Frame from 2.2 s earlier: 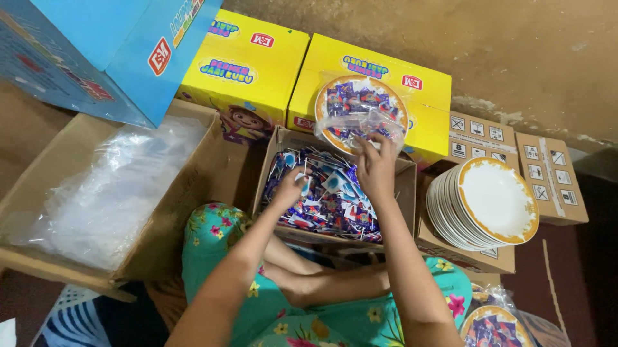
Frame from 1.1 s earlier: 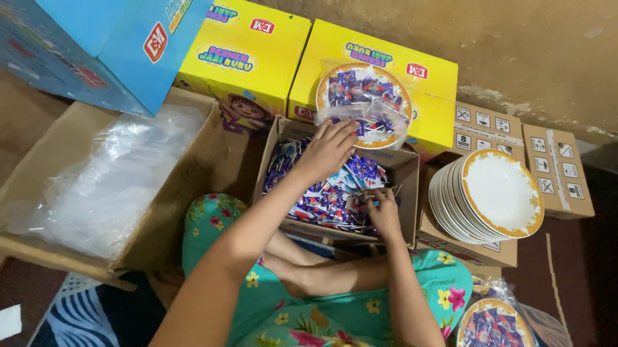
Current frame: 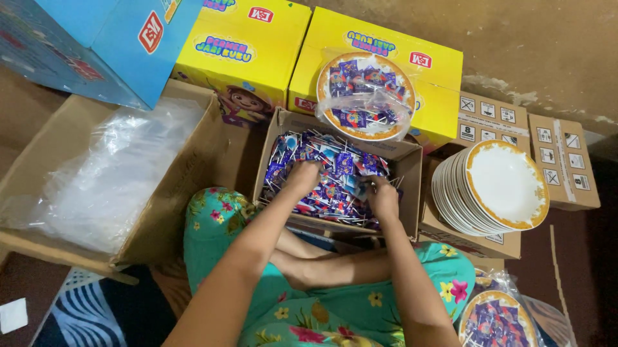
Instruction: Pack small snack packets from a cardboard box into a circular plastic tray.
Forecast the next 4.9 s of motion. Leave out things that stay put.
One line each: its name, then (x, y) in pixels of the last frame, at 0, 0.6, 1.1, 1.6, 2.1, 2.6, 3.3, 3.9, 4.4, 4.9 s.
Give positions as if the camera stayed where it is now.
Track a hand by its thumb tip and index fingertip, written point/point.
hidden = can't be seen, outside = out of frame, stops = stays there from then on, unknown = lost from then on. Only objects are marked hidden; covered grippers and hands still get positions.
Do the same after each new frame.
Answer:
purple lollipop packet: (368, 184) (375, 177) (375, 133) (375, 118) (379, 118) (379, 118) hidden hidden hidden hidden
purple lollipop packet: (311, 157) (305, 155) (306, 159) (307, 160) (320, 161) (362, 120) (367, 113) hidden hidden hidden
left hand: (317, 180)/(320, 176) (300, 162)/(301, 157) (303, 164)/(302, 159) (304, 164)/(305, 157) (313, 167)/(319, 156) (361, 137)/(366, 121) (379, 146)/(378, 123) (337, 193)/(347, 190) (336, 199)/(344, 189) (314, 168)/(321, 157)
right hand: (366, 186)/(364, 181) (385, 172)/(385, 168) (380, 137)/(388, 127) (351, 136)/(363, 122) (386, 153)/(389, 144) (379, 187)/(378, 183) (378, 191)/(378, 187) (360, 204)/(361, 188) stops

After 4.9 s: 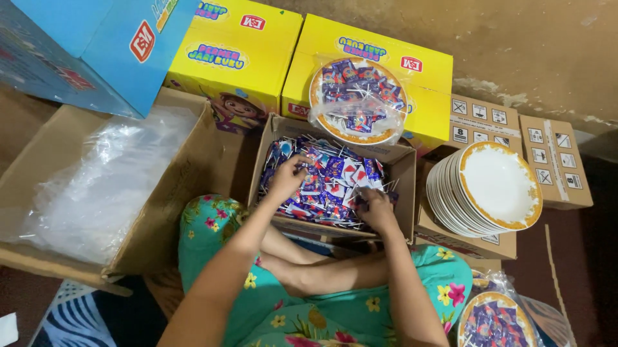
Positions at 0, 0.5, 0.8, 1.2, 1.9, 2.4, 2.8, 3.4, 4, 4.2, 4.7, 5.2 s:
purple lollipop packet: hidden (363, 201) (382, 189) (385, 150) (373, 119) (371, 120) (369, 121) (368, 121) hidden hidden hidden hidden
purple lollipop packet: (307, 164) (299, 169) (291, 166) (292, 166) (297, 167) (298, 167) (298, 168) (315, 168) (361, 132) (367, 123) (358, 123) (358, 123)
left hand: (308, 174)/(315, 163) (298, 175)/(298, 169) (294, 173)/(295, 168) (293, 175)/(291, 162) (295, 177)/(294, 162) (294, 178)/(294, 162) (294, 177)/(294, 163) (307, 176)/(311, 160) (348, 135)/(363, 126) (352, 130)/(364, 123) (338, 156)/(350, 146) (296, 190)/(314, 178)
right hand: (360, 209)/(360, 191) (361, 211)/(362, 197) (386, 192)/(391, 187) (383, 157)/(400, 142) (354, 138)/(363, 125) (373, 142)/(369, 140) (358, 137)/(365, 124) (360, 164)/(362, 154) (365, 199)/(366, 194) (365, 201)/(366, 198) (367, 200)/(368, 197) (355, 208)/(357, 184)

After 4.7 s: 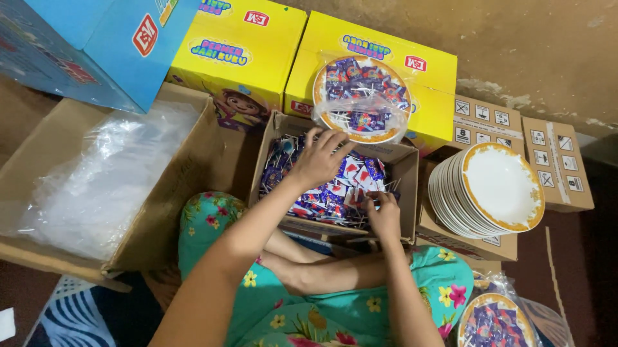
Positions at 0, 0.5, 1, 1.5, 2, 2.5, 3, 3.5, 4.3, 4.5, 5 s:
purple lollipop packet: hidden hidden hidden hidden hidden (364, 187) (370, 147) (361, 120) (363, 118) hidden hidden
purple lollipop packet: hidden hidden hidden hidden hidden (302, 168) (305, 168) (307, 169) (305, 170) (316, 171) (374, 134)
left hand: (341, 154)/(354, 144) (298, 188)/(316, 175) (305, 183)/(307, 175) (295, 173)/(302, 165) (296, 172)/(302, 163) (297, 172)/(301, 164) (297, 173)/(303, 165) (298, 174)/(304, 165) (301, 179)/(303, 168) (313, 176)/(312, 168) (306, 173)/(307, 169)
right hand: (370, 199)/(370, 195) (357, 207)/(359, 183) (373, 192)/(374, 188) (341, 195)/(341, 186) (351, 190)/(354, 182) (359, 190)/(362, 185) (370, 139)/(374, 136) (348, 135)/(346, 133) (331, 140)/(336, 122) (347, 161)/(345, 154) (383, 135)/(382, 129)

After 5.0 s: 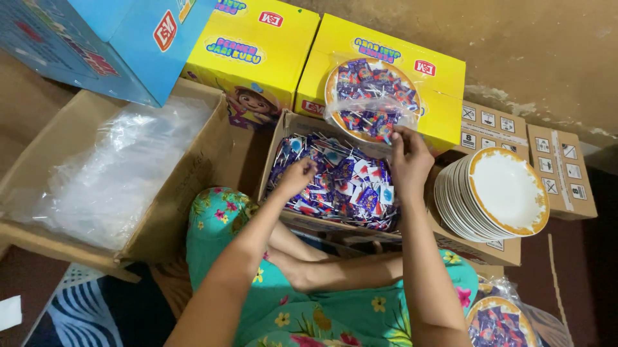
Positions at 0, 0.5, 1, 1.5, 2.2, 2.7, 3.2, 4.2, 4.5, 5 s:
purple lollipop packet: (387, 133) (380, 122) hidden hidden hidden hidden hidden hidden hidden hidden
purple lollipop packet: (387, 195) (386, 192) (385, 191) (385, 190) (379, 184) (385, 140) (364, 121) (359, 119) hidden hidden
purple lollipop packet: hidden hidden hidden hidden (326, 173) (303, 164) (307, 167) (327, 172) (360, 121) (360, 121)
left hand: (316, 172)/(317, 168) (318, 181)/(320, 174) (314, 180)/(317, 173) (315, 182)/(321, 173) (321, 176)/(321, 171) (305, 161)/(304, 157) (307, 166)/(306, 161) (316, 160)/(319, 159) (310, 160)/(312, 160) (307, 164)/(311, 163)
right hand: (396, 135)/(395, 129) (352, 128)/(363, 115) (362, 137)/(362, 120) (379, 194)/(388, 187) (375, 191)/(374, 172) (378, 144)/(378, 138) (342, 134)/(354, 115) (352, 170)/(349, 166) (387, 145)/(389, 137) (367, 125)/(366, 121)

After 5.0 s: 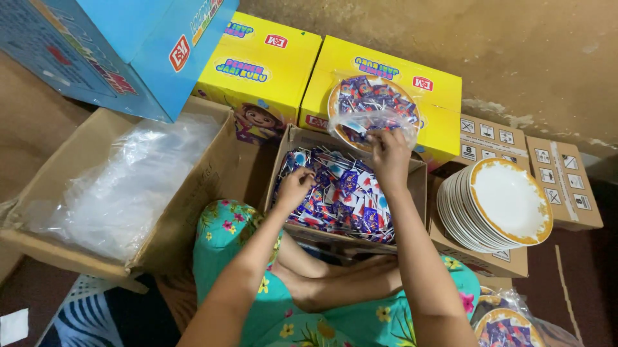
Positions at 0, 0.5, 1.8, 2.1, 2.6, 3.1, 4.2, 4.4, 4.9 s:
left hand: (312, 176)/(316, 176) (314, 178)/(317, 178) (333, 131)/(337, 122) (329, 133)/(333, 122) (332, 140)/(326, 138) (331, 156)/(335, 136) (348, 145)/(342, 140) (322, 135)/(315, 139) (332, 157)/(336, 140)
right hand: (369, 138)/(368, 134) (375, 140)/(375, 139) (426, 152)/(424, 137) (409, 146)/(412, 137) (408, 151)/(415, 149) (406, 162)/(407, 149) (401, 141)/(408, 143) (410, 150)/(415, 149) (418, 154)/(414, 148)

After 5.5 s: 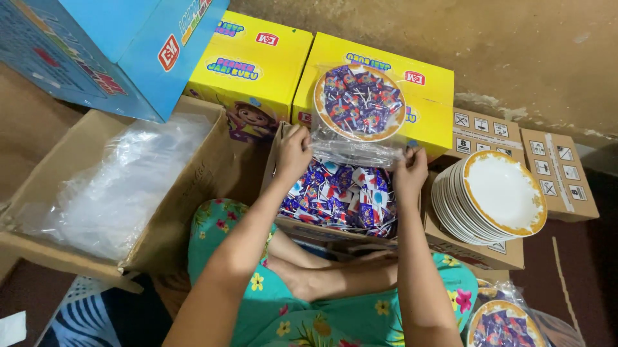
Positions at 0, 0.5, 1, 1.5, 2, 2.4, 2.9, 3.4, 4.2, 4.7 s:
white plate with orange rim: (360, 102) (360, 102) (360, 102) (360, 102) (360, 102) (358, 113) (364, 106) (358, 97) (355, 98) (347, 132)
clear plastic bag: (359, 115) (356, 120) (356, 123) (355, 126) (354, 133) (354, 136) (359, 134) (366, 123) (362, 132) (350, 164)
left hand: (308, 144)/(305, 145) (311, 159)/(309, 152) (306, 164)/(296, 162) (302, 175)/(307, 169) (314, 139)/(309, 131) (328, 125)/(325, 126) (330, 118)/(327, 123) (339, 120)/(333, 120) (331, 109)/(316, 117) (321, 153)/(310, 139)
right hand: (401, 154)/(408, 156) (384, 167)/(390, 161) (400, 168)/(403, 165) (396, 190)/(388, 168) (377, 196)/(373, 175) (383, 195)/(373, 193) (399, 217)/(384, 209) (374, 201)/(380, 174) (382, 205)/(377, 211) (391, 203)/(395, 199)

